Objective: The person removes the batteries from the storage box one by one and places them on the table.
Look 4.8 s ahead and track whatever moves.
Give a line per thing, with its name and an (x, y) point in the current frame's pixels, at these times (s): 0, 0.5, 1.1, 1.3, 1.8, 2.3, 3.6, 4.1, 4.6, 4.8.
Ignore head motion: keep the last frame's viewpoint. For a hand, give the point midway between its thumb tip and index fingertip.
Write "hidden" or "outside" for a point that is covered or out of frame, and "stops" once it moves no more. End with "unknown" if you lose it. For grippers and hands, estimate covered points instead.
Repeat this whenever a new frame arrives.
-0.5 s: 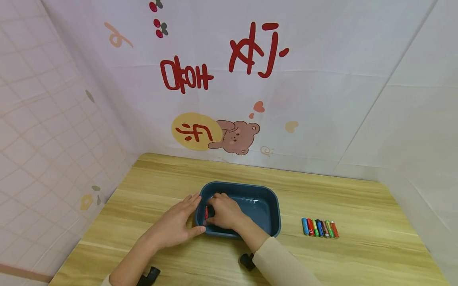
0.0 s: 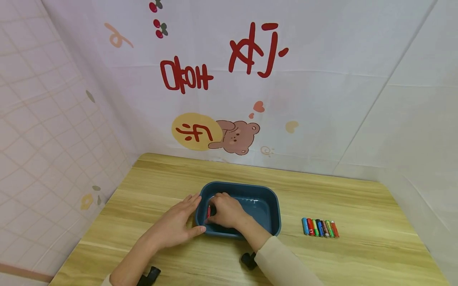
red battery: (209, 211) (212, 209) (226, 206) (230, 204) (240, 205) (249, 207) (301, 212) (324, 216) (339, 223) (341, 226)
right hand: (207, 217) (209, 215) (224, 211) (228, 210) (238, 210) (247, 212) (301, 217) (324, 219) (338, 226) (341, 229)

